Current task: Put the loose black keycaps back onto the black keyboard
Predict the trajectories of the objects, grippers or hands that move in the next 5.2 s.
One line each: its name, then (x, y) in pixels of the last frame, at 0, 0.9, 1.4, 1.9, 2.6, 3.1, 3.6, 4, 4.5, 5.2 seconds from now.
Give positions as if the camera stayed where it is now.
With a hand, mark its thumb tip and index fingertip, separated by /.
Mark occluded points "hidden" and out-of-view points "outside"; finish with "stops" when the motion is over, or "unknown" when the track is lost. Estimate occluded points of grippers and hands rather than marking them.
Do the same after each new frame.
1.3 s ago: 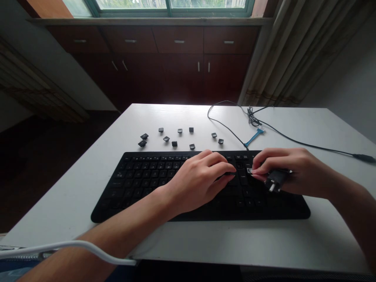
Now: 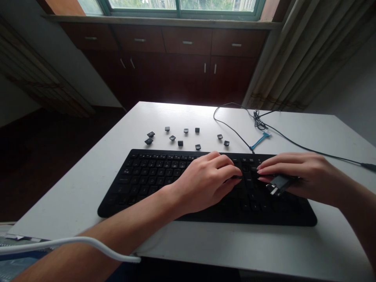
black multi-bit screwdriver: (281, 183) (282, 184) (283, 179) (326, 127) (348, 150) outside (316, 140) (295, 155) (292, 158) (273, 176)
left hand: (239, 180)/(241, 176) (239, 179)/(242, 176) (239, 180)/(241, 176) (239, 180)/(241, 177) (238, 180)/(242, 174) (237, 181)/(242, 175) (232, 175)/(244, 165) (237, 179)/(244, 167) stops
right hand: (270, 182)/(260, 177) (269, 183)/(259, 180) (269, 184)/(269, 178) (306, 114)/(301, 147) (282, 139)/(295, 179) (369, 84)/outside (284, 133)/(275, 133) (267, 153)/(260, 147) (264, 160)/(258, 153) (255, 184)/(243, 171)

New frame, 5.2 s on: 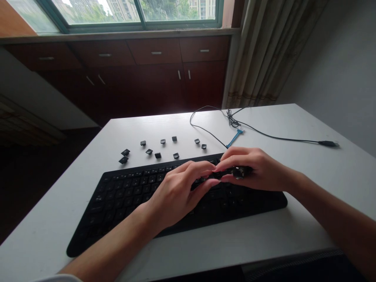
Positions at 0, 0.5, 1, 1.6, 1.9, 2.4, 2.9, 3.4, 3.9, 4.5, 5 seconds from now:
black multi-bit screwdriver: (241, 172) (254, 157) (262, 188) (260, 191) (261, 189) (260, 190) (261, 189) (262, 190) (260, 193) (306, 176) (248, 167)
black keycap: (216, 175) (225, 157) (235, 179) (236, 182) (236, 181) (236, 180) (235, 181) (237, 181) (236, 182) hidden hidden
left hand: (212, 183)/(213, 169) (215, 186)/(218, 171) (216, 187)/(218, 180) (215, 186)/(217, 183) (215, 187)/(217, 184) stops
right hand: (228, 183)/(215, 173) (234, 165)/(226, 160) (251, 182)/(239, 183) (248, 188)/(240, 189) (247, 190)/(241, 189) (258, 185)/(240, 185) (253, 184)/(238, 182) (252, 186)/(238, 182) (252, 185)/(237, 184) (265, 169)/(281, 187) (231, 148)/(251, 178)

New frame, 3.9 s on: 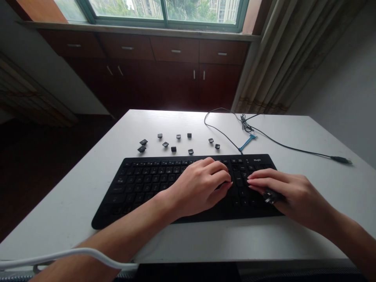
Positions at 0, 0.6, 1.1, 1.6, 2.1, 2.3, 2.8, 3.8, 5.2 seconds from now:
black multi-bit screwdriver: (273, 196) (327, 183) (271, 168) (318, 155) (252, 168) (248, 180) (251, 187) hidden (289, 136)
left hand: (230, 184)/(229, 183) (229, 185)/(229, 184) (229, 185)/(229, 184) (229, 185)/(229, 184) (230, 186)/(228, 183) (231, 185)/(228, 182) (232, 186)/(229, 182) (218, 170)/(218, 165) (191, 150)/(191, 149)
right hand: (264, 188)/(250, 185) (285, 173)/(298, 191) (256, 149)/(271, 179) (267, 144)/(287, 181) (236, 160)/(252, 170) (235, 175)/(248, 182) (240, 182)/(248, 187) unknown

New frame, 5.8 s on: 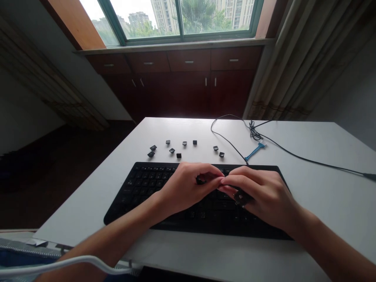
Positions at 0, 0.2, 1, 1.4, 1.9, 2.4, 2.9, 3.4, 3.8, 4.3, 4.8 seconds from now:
black multi-bit screwdriver: (242, 197) (244, 195) (302, 174) (301, 187) (301, 185) (303, 191) (302, 194) (300, 194) (357, 167) (332, 157) (297, 159)
black keycap: (222, 180) (222, 180) (274, 171) (271, 178) (271, 177) (273, 178) (271, 181) (271, 180) hidden hidden hidden
left hand: (224, 181)/(224, 180) (225, 180)/(226, 178) (226, 194)/(228, 194) (224, 192)/(229, 193) (224, 191)/(229, 192) (224, 191)/(228, 193) (224, 191)/(228, 193) (224, 192)/(228, 192) (225, 192)/(229, 192) (224, 192)/(229, 192) (222, 185)/(229, 183)
right hand: (231, 189)/(224, 184) (234, 187)/(226, 180) (280, 179)/(276, 170) (281, 187)/(274, 182) (281, 186)/(271, 169) (286, 188)/(274, 183) (286, 190)/(277, 187) (283, 190)/(277, 187) (326, 150)/(340, 186) (285, 145)/(305, 177) (273, 150)/(288, 178)

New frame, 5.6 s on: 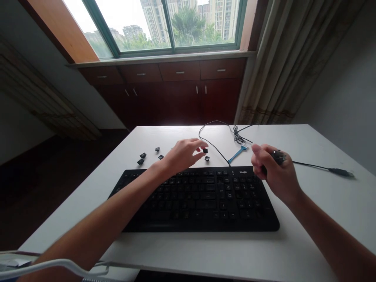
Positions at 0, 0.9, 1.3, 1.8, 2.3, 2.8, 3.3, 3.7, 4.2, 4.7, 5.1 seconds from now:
black multi-bit screwdriver: (278, 157) (245, 181) (242, 190) (237, 195) (238, 197) (238, 197) (271, 162) (235, 200) (235, 202) stops
black keycap: (205, 150) (224, 180) (217, 184) (211, 189) (213, 189) (214, 190) (212, 188) (212, 188) (213, 191) (215, 192) (214, 189)
left hand: (205, 153)/(208, 148) (223, 190)/(226, 178) (211, 193)/(217, 182) (210, 195)/(214, 185) (213, 195)/(213, 187) (213, 198)/(218, 186) (210, 195)/(215, 185) (211, 194)/(215, 186) (212, 196)/(217, 188) (215, 198)/(220, 187) (213, 192)/(220, 186)
right hand: (253, 147)/(259, 166) (227, 185)/(224, 179) (227, 192)/(223, 181) (223, 195)/(218, 187) (226, 197)/(213, 186) (226, 197)/(216, 188) (247, 159)/(246, 154) (230, 193)/(214, 187) (230, 194)/(216, 190) (230, 195)/(217, 191) (228, 196)/(215, 186)

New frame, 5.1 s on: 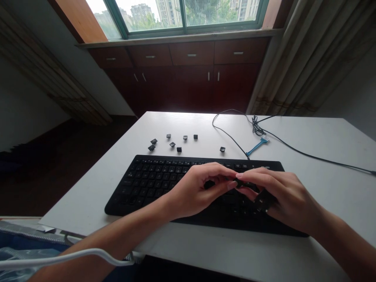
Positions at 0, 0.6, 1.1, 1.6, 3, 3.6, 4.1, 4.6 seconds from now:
black multi-bit screwdriver: (264, 201) (269, 201) (346, 238) (337, 248) outside (340, 255) hidden hidden
black keycap: (237, 183) (239, 183) (293, 210) (292, 214) hidden hidden hidden hidden
left hand: (236, 186)/(243, 180) (238, 188)/(243, 177) (239, 202)/(246, 195) (238, 200)/(245, 200) (238, 201)/(245, 203) (239, 204)/(246, 205) (237, 212)/(240, 208) (147, 134)/(149, 130)
right hand: (250, 191)/(239, 180) (249, 190)/(241, 184) (302, 219)/(301, 209) (304, 227)/(295, 215) (341, 176)/(367, 233) (304, 233)/(287, 216) unknown

